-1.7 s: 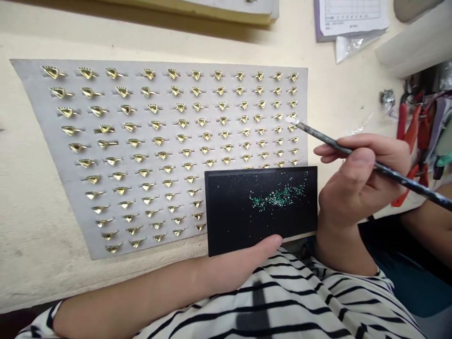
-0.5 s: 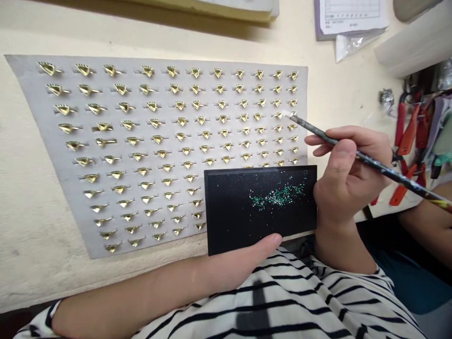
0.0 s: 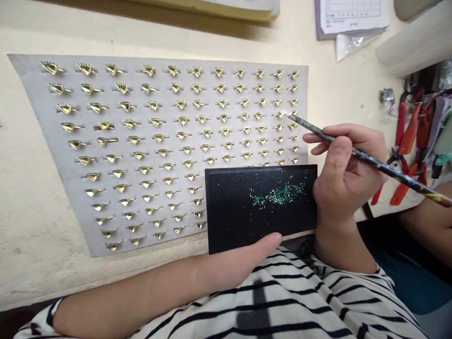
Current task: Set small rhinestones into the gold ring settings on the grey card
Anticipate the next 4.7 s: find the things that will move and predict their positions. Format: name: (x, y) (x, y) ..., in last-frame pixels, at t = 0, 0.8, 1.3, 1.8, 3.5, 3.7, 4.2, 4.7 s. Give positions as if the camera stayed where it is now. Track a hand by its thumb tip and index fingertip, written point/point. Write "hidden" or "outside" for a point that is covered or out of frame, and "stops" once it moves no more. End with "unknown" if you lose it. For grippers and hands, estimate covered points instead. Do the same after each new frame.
white-tipped rhinestone picker pen: (366, 158) (365, 156) (353, 211) (353, 209) (352, 165) (350, 167) (346, 169) (349, 167)
left hand: (278, 233)/(285, 233) (281, 231)/(282, 229) (281, 228)/(279, 220) (282, 229)/(282, 222) (279, 232)/(290, 233) (279, 230)/(289, 229) (283, 228)/(290, 231) (283, 229)/(290, 234)
right hand: (341, 142)/(329, 129) (353, 146)/(339, 136) (359, 213)/(335, 209) (361, 213)/(337, 209) (324, 153)/(319, 139) (323, 153)/(314, 141) stops

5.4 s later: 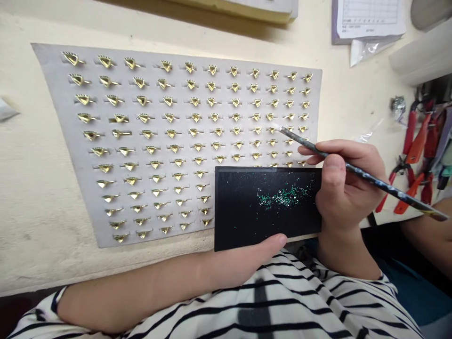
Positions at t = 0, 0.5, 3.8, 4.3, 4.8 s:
white-tipped rhinestone picker pen: (359, 171) (358, 171) hidden (345, 210) (357, 172)
left hand: (288, 231)/(290, 232) (288, 230)/(293, 234) (287, 233)/(287, 216) (288, 232)/(293, 227) (289, 231)/(301, 235)

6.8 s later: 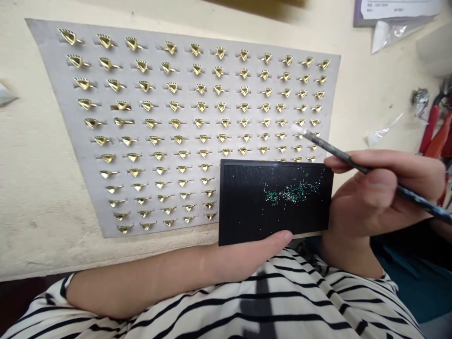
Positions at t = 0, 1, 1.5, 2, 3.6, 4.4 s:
white-tipped rhinestone picker pen: (374, 174) (372, 171) (369, 172) (370, 173) (366, 217) (379, 174)
left hand: (295, 228)/(304, 232) (295, 227)/(298, 227) (294, 225)/(305, 230) (297, 229)/(301, 223) (294, 227)/(299, 222) (294, 227)/(301, 228)
right hand: (375, 166)/(361, 149) (354, 158)/(343, 143) (346, 159)/(336, 144) (345, 160)/(336, 144) (388, 218)/(346, 217) (387, 167)/(367, 152)

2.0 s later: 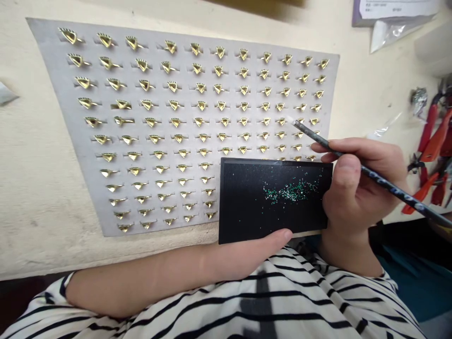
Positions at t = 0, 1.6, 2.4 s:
white-tipped rhinestone picker pen: (369, 171) (365, 215) (378, 172)
right hand: (344, 158)/(335, 143) (386, 215)/(345, 215) (385, 165)/(366, 150)

